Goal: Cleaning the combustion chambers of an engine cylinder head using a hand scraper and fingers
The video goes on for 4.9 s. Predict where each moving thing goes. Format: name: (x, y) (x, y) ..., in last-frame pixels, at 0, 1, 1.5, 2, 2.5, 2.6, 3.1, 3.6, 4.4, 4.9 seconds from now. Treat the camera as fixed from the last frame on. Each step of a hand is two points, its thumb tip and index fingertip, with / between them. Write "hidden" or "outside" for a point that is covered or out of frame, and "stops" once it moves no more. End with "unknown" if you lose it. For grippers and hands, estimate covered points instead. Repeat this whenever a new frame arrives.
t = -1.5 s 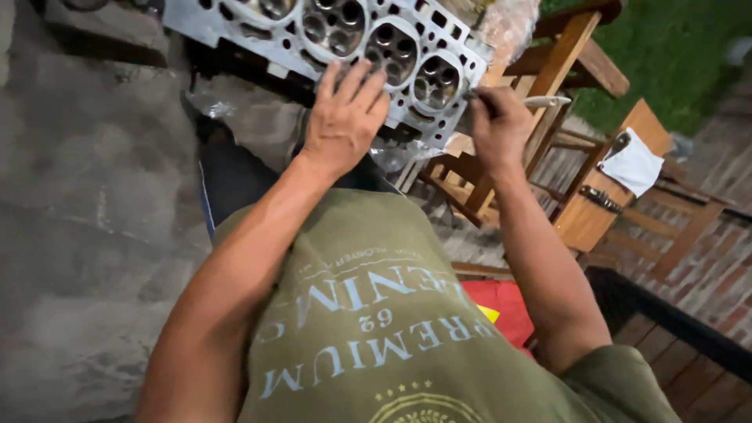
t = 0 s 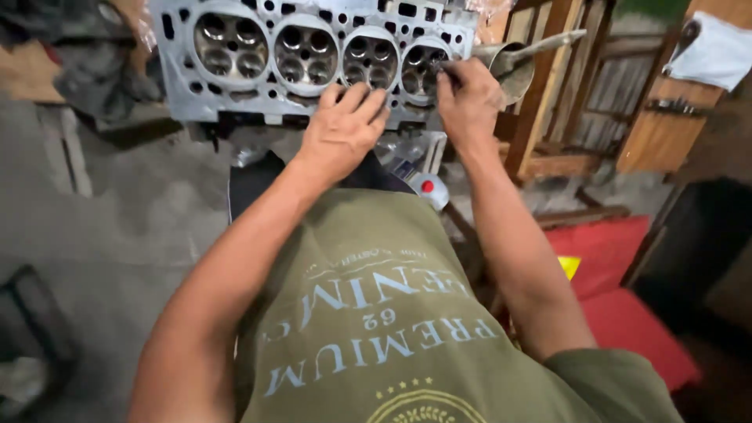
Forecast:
small dark scouring pad / scraper: (443, 68) (426, 55) (424, 59) (429, 51) (431, 46) (426, 49) (438, 49) (438, 40) (489, 76) (450, 74)
left hand: (377, 113)/(382, 107) (366, 111)/(379, 102) (366, 111)/(379, 103) (364, 116)/(379, 107) (368, 112)/(380, 104) (369, 111)/(382, 103) (364, 114)/(381, 106) stops
right hand: (443, 71)/(444, 65) (428, 59)/(430, 64) (425, 58)/(427, 62) (438, 48)/(437, 49) (430, 41)/(430, 41) (433, 45)/(433, 45) (441, 42)/(441, 49) (435, 49)/(438, 53) (489, 78)/(492, 71) (443, 71)/(452, 73)

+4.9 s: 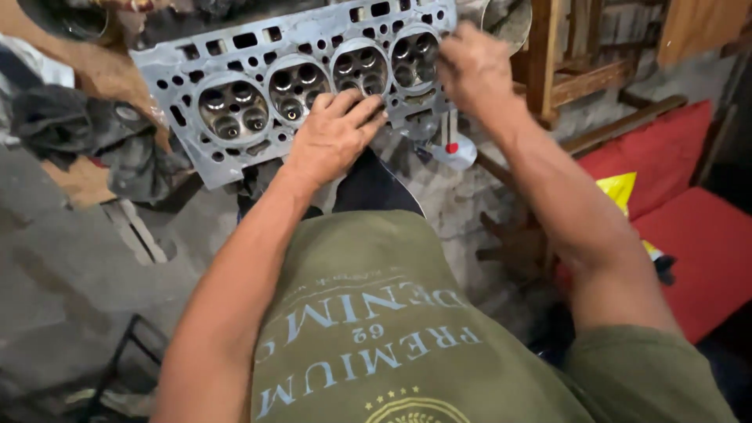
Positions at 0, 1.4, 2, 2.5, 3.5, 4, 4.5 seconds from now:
small dark scouring pad / scraper: (444, 55) (447, 58) (442, 64) (441, 46) (440, 51) (435, 48) (461, 71)
left hand: (369, 128)/(385, 116) (388, 98)/(382, 1) (387, 100)/(384, 2) stops
right hand: (436, 55)/(445, 54) (442, 50)/(446, 56) (446, 65)/(444, 64) (436, 52)/(441, 52) (437, 54)/(442, 50) (439, 59)/(440, 50) (466, 80)/(471, 76)

